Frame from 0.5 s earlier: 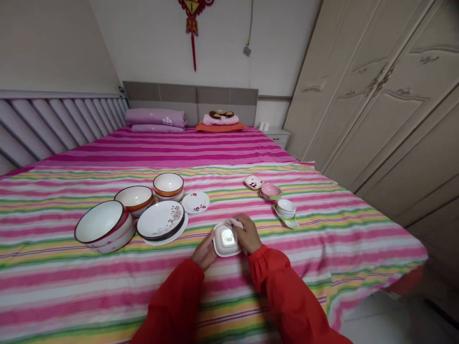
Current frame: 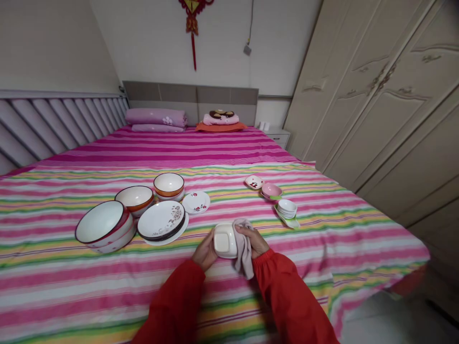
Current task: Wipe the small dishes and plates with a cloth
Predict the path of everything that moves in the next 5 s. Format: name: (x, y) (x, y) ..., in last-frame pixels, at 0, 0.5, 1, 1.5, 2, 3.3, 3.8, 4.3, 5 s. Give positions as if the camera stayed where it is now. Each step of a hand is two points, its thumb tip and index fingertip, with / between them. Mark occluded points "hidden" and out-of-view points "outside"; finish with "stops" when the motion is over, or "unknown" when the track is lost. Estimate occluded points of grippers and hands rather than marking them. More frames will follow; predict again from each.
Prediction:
small square white dish with red pattern: (225, 241) (217, 234) (212, 242) (216, 239) (216, 239) hidden hidden (254, 181) (254, 181)
pale pink cloth: (243, 248) (208, 248) (215, 241) (218, 250) (237, 281) hidden hidden (212, 213) (212, 215)
left hand: (216, 228)/(226, 223) (204, 226)/(220, 220) (208, 227)/(220, 224) (209, 227)/(224, 225) (205, 227)/(220, 222) (208, 225)/(224, 222) (210, 227)/(225, 223) stops
right hand: (236, 227)/(233, 227) (206, 252)/(203, 246) (219, 242)/(212, 235) (219, 253)/(215, 252) (226, 246)/(230, 259) unknown

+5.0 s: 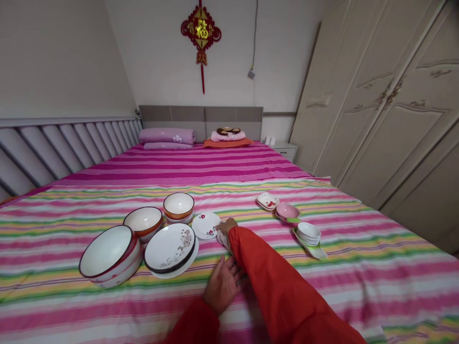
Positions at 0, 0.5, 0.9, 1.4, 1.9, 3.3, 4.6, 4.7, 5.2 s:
pale pink cloth: (224, 239) (234, 252) (244, 267) (262, 292) (236, 258) (226, 255) (237, 267) (239, 264) (261, 265)
small white plate with red flowers: (207, 225) (214, 235) (221, 246) (232, 262) (232, 265) (240, 266) (234, 265) (233, 258) (241, 260)
left hand: (226, 255)/(239, 255) (224, 254)/(239, 252) (218, 252)/(236, 256) (211, 254)/(231, 245) (215, 253)/(234, 246) (216, 254)/(235, 248) (214, 252)/(237, 248) (213, 253)/(236, 247) (229, 258)/(238, 246)

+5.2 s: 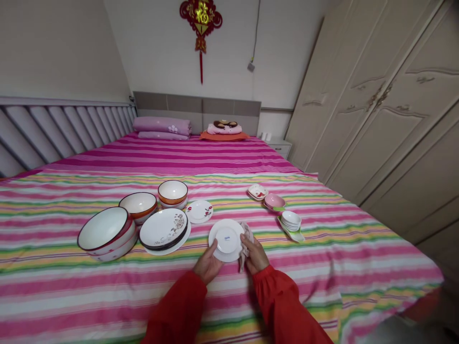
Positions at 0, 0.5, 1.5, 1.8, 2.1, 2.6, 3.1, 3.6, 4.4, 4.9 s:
pale pink cloth: (245, 245) (231, 226) (232, 250) (215, 240) (221, 233) (215, 243) (239, 234) (217, 240) (242, 246) (212, 256)
small white plate with red flowers: (227, 240) (226, 241) (224, 240) (228, 241) (228, 241) (230, 241) (229, 243) (231, 241) (230, 243) (222, 249)
left hand: (218, 239)/(227, 230) (221, 243)/(225, 229) (215, 237)/(226, 230) (206, 236)/(226, 232) (213, 236)/(226, 229) (211, 237)/(227, 233) (214, 236)/(227, 229) (211, 237)/(227, 233) (216, 237)/(229, 231) (206, 235)/(222, 239)
right hand: (241, 235)/(241, 230) (227, 231)/(228, 222) (232, 267)/(229, 248) (219, 263)/(210, 245) (224, 252)/(219, 233) (218, 266)/(210, 248) (239, 244)/(238, 229) (218, 261)/(210, 245) (245, 237)/(244, 235) (224, 275)/(213, 260)

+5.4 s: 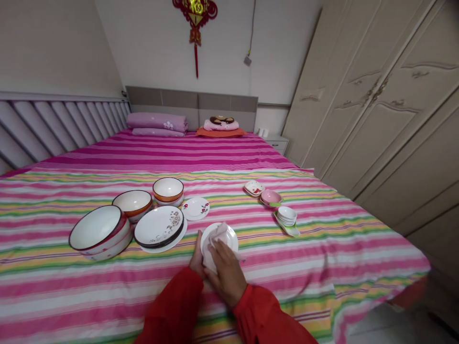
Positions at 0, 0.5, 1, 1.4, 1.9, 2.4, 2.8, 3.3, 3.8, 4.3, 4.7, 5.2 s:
pale pink cloth: (217, 240) (230, 230) (219, 228) (215, 252) (231, 226) (237, 249) (236, 244) (224, 257) (226, 253) (235, 241) (218, 261) (236, 239)
small white plate with red flowers: (219, 244) (219, 244) (218, 245) (221, 242) (221, 243) (220, 240) (217, 236) (214, 233) (215, 234) (217, 236) (216, 233) (219, 239)
left hand: (204, 231)/(221, 231) (206, 230)/(224, 227) (205, 230)/(221, 225) (203, 232)/(225, 235) (214, 234)/(227, 228) (212, 233)/(225, 228) (216, 235)/(221, 228) (212, 233)/(224, 231) (213, 233)/(224, 229) (215, 234)/(225, 229) (216, 234)/(233, 237) (211, 232)/(226, 228)
right hand: (213, 263)/(209, 243) (225, 246)/(221, 231) (218, 236)/(214, 223) (215, 266)/(209, 250) (231, 230)/(229, 218) (236, 243)/(237, 234) (238, 232)/(233, 229) (224, 234)/(218, 236) (226, 229)/(219, 230) (234, 226)/(227, 225) (224, 250)/(223, 243) (232, 234)/(233, 230)

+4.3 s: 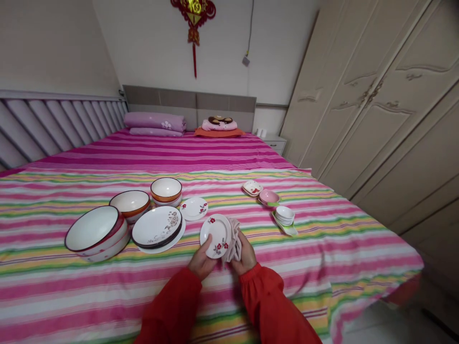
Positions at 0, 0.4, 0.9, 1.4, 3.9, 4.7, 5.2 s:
pale pink cloth: (234, 241) (217, 261) (235, 239) (211, 245) hidden (242, 244) (242, 243)
small white plate with red flowers: (216, 236) (215, 233) (218, 239) (220, 239) hidden (254, 213) (254, 213)
left hand: (214, 234)/(224, 229) (215, 235)/(231, 237) (210, 232)/(225, 228) (201, 231)/(220, 231) (210, 232)/(222, 227) (196, 211)/(195, 211) unknown
right hand: (233, 226)/(226, 225) (223, 250)/(222, 244) (231, 234)/(232, 231) (215, 260)/(213, 239) unknown

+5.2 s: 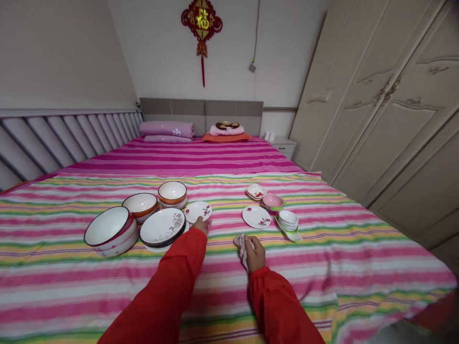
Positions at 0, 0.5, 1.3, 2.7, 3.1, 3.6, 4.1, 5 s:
pale pink cloth: (242, 247) (242, 247) (239, 246) (219, 235) (217, 243) (238, 245) (230, 247) (217, 250)
small white plate with red flowers: hidden hidden (215, 244) (213, 245) (213, 244) (218, 232) (215, 241) (211, 240)
right hand: (245, 237)/(243, 242) (245, 236)/(244, 240) (241, 235)/(242, 232) (219, 237)/(217, 223) (214, 266)/(205, 250) (233, 229)/(233, 224) unknown

